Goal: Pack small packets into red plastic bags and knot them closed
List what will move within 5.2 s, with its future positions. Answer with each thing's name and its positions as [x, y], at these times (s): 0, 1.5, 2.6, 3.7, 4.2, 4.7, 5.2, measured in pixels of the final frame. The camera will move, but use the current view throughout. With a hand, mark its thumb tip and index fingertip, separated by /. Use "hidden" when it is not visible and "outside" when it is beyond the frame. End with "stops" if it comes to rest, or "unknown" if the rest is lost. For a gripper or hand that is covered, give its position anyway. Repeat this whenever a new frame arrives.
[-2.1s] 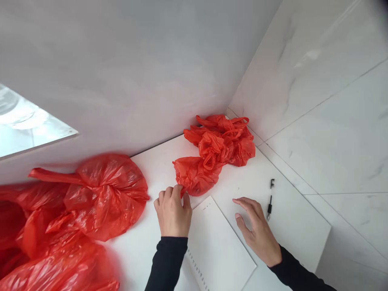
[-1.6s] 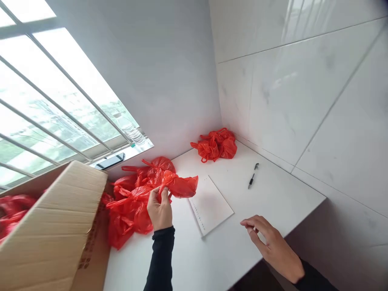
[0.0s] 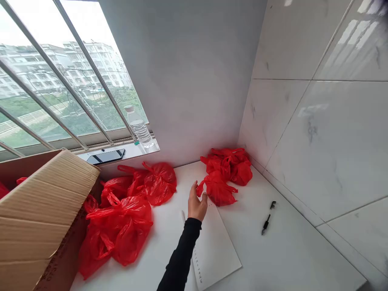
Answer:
red plastic bag with packets: [218, 189] [214, 194] [218, 249] [206, 290] outside outside outside
left hand: [205, 193]/[199, 182] [185, 240]/[188, 224] [202, 276]/[200, 253] [185, 281]/[187, 283] outside/[195, 287] outside/[194, 285] outside
right hand: [241, 272]/[241, 266] [219, 274]/[217, 255] [233, 269]/[225, 258] [232, 267]/[228, 268] [225, 267]/[227, 277] [227, 278]/[228, 284] [236, 289]/[234, 267]

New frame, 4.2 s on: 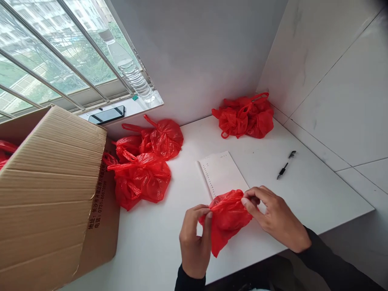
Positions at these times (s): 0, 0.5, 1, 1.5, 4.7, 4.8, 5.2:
red plastic bag with packets: [227, 218] [229, 222] [226, 227] [231, 230] [228, 252] [228, 253] [225, 254]
left hand: [211, 217]/[215, 214] [210, 223]/[214, 214] [191, 221]/[193, 219] [194, 244]/[195, 224] [203, 245]/[209, 253] [204, 246]/[210, 245] [202, 252]/[206, 243]
right hand: [242, 201]/[243, 207] [244, 208]/[244, 212] [253, 215]/[249, 200] [269, 211]/[268, 215] [234, 228]/[224, 220] [233, 226]/[225, 221] [229, 226]/[225, 224]

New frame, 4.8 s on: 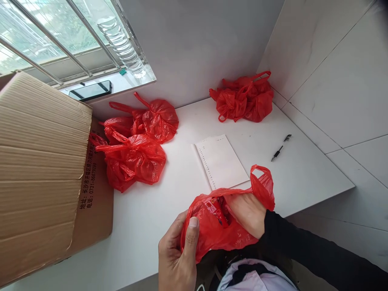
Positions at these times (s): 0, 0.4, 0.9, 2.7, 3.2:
red plastic bag with packets: [222, 224] [219, 225] [218, 232] [216, 227] [216, 229]
left hand: [199, 217]/[205, 217] [196, 222]/[201, 215] [197, 230]/[203, 222] [195, 229]/[198, 212] [195, 230]/[197, 212]
right hand: [227, 203]/[219, 199] [223, 203]/[218, 202] [216, 203]/[216, 209] [234, 215]/[226, 208] [235, 215]/[224, 214]

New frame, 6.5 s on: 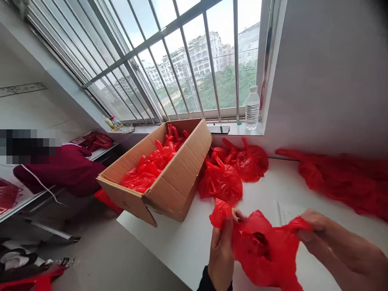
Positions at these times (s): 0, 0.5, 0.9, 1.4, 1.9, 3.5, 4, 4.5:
red plastic bag with packets: [264, 252] [312, 288] outside outside outside [249, 178] [249, 178] [253, 177]

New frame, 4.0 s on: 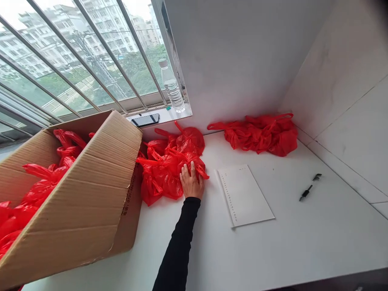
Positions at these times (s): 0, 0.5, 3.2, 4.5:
red plastic bag with packets: hidden hidden [246, 228] [250, 237]
left hand: [199, 176]/[192, 163] [201, 177]/[195, 165] [221, 231]/[224, 233] [222, 249]/[225, 250]

